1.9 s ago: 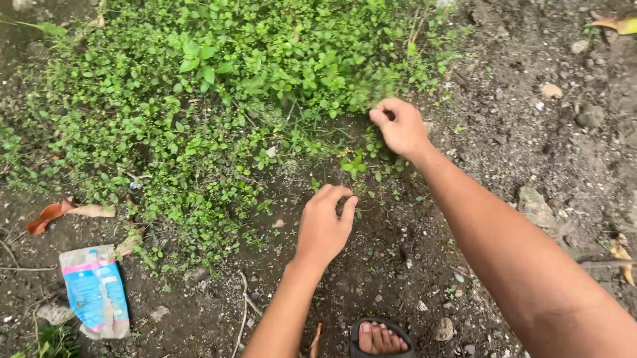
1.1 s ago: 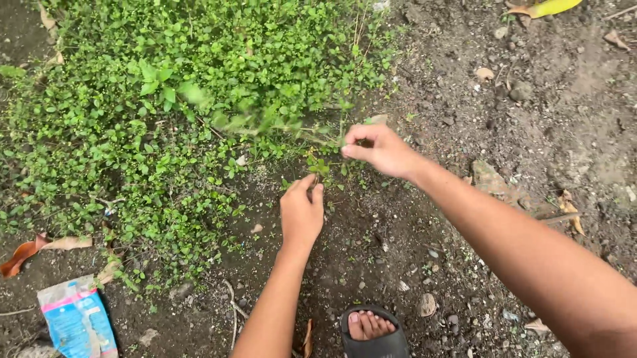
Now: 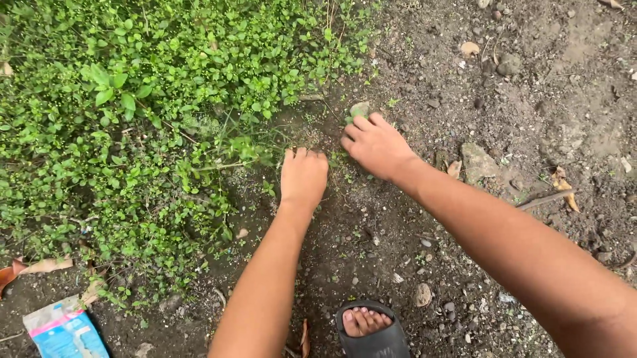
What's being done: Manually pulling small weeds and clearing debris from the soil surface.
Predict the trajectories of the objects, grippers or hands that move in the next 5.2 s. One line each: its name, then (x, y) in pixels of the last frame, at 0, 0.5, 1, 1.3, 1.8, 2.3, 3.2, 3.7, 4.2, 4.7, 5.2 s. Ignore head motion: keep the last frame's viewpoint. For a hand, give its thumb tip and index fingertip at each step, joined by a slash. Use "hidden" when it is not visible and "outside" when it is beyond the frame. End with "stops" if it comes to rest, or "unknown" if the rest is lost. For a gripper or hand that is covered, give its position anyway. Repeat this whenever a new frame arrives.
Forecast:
long leafy weed bunch: (239, 162) (219, 198) (237, 198) (251, 179) (269, 169) (271, 167) (307, 166) (223, 234) outside outside outside
left hand: (319, 165)/(318, 163) (295, 208)/(294, 206) (323, 197)/(317, 184) (328, 203)/(322, 192) (319, 217)/(321, 214) (318, 238)/(320, 203) (292, 189)/(288, 188) (229, 200)/(242, 201) (50, 304)/(69, 299) outside outside
right hand: (357, 150)/(350, 143) (362, 147)/(360, 142) (377, 176)/(379, 169) (386, 186)/(381, 186) (386, 176)/(385, 168) (391, 183)/(380, 173) (342, 156)/(344, 157) (239, 209)/(244, 201) (104, 315)/(93, 285) outside outside

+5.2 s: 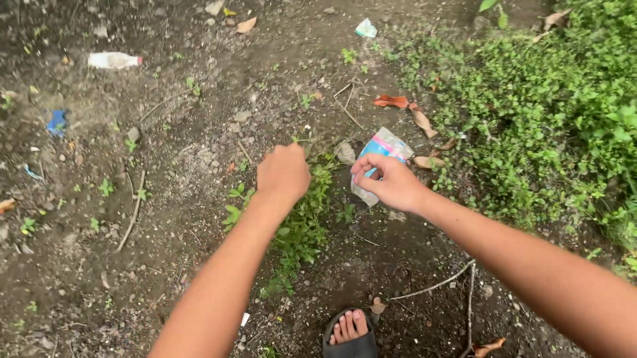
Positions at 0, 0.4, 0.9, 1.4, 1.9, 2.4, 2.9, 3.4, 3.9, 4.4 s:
long leafy weed bunch: (291, 199) (271, 196) (290, 208) (290, 208) (290, 208) (290, 208) hidden hidden hidden hidden
left hand: (308, 165)/(298, 159) (317, 173)/(319, 150) (429, 175)/(427, 175) (490, 211)/(485, 211) (607, 273)/(600, 270) outside outside outside outside outside
right hand: (357, 181)/(353, 176) (368, 180)/(366, 172) (424, 198)/(423, 192) (504, 229)/(498, 221) (621, 280)/(609, 266) outside outside outside outside outside

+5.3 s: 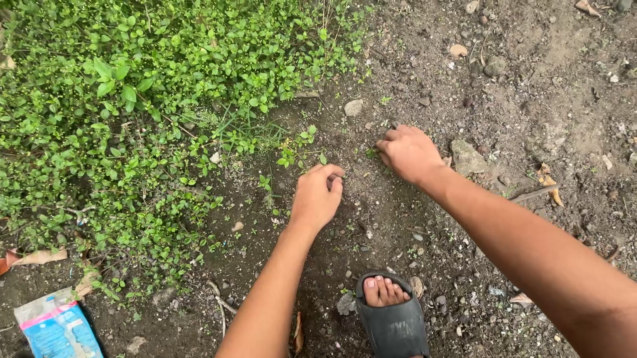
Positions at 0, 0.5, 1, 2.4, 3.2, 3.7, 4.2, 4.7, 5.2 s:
small thin-stemmed weed sprig: (308, 135) (308, 135) (308, 135) (308, 135) (308, 135) (296, 148) (327, 149) (341, 140) (346, 140)
left hand: (338, 180)/(342, 173) (339, 182)/(343, 175) (376, 176)/(375, 162) (301, 144)/(297, 136) (275, 151)/(280, 148) (286, 154)/(289, 148) (290, 166)/(293, 157) (324, 161)/(322, 156) (315, 155)/(315, 151)
right hand: (382, 156)/(382, 147) (396, 155)/(390, 150) (410, 143)/(412, 139) (383, 108)/(382, 104) (319, 153)/(318, 148) (312, 163)/(310, 159) (351, 137)/(349, 135) (364, 137)/(364, 130) (366, 139)/(365, 131)

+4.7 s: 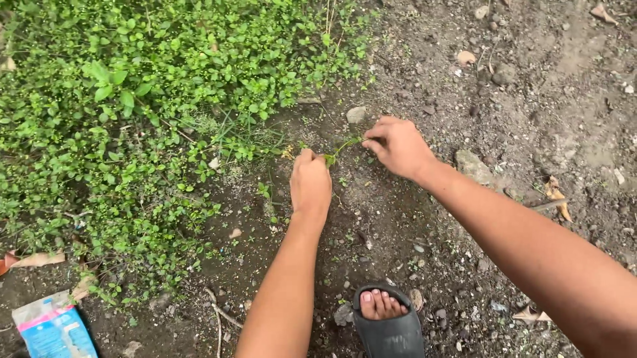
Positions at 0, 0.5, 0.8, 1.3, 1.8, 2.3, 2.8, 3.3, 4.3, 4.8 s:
small thin-stemmed weed sprig: (342, 148) (347, 148) (349, 153) (332, 174) (309, 178) (315, 183) (346, 159) (349, 160) (318, 207) (322, 214)
left hand: (325, 169)/(323, 163) (316, 162)/(316, 158) (312, 158)/(309, 158) (300, 188)/(297, 183) (302, 187)/(290, 172) (300, 185)/(302, 177) (332, 178)/(322, 175) (324, 177)/(323, 173) (288, 193)/(286, 195) (307, 204)/(305, 198)
right hand: (365, 144)/(366, 137) (368, 147)/(367, 139) (371, 149)/(372, 143) (352, 164)/(351, 158) (328, 174)/(316, 166) (343, 172)/(333, 165) (370, 156)/(370, 148) (371, 158)/(370, 151) (336, 201)/(335, 192) (343, 217)/(339, 204)

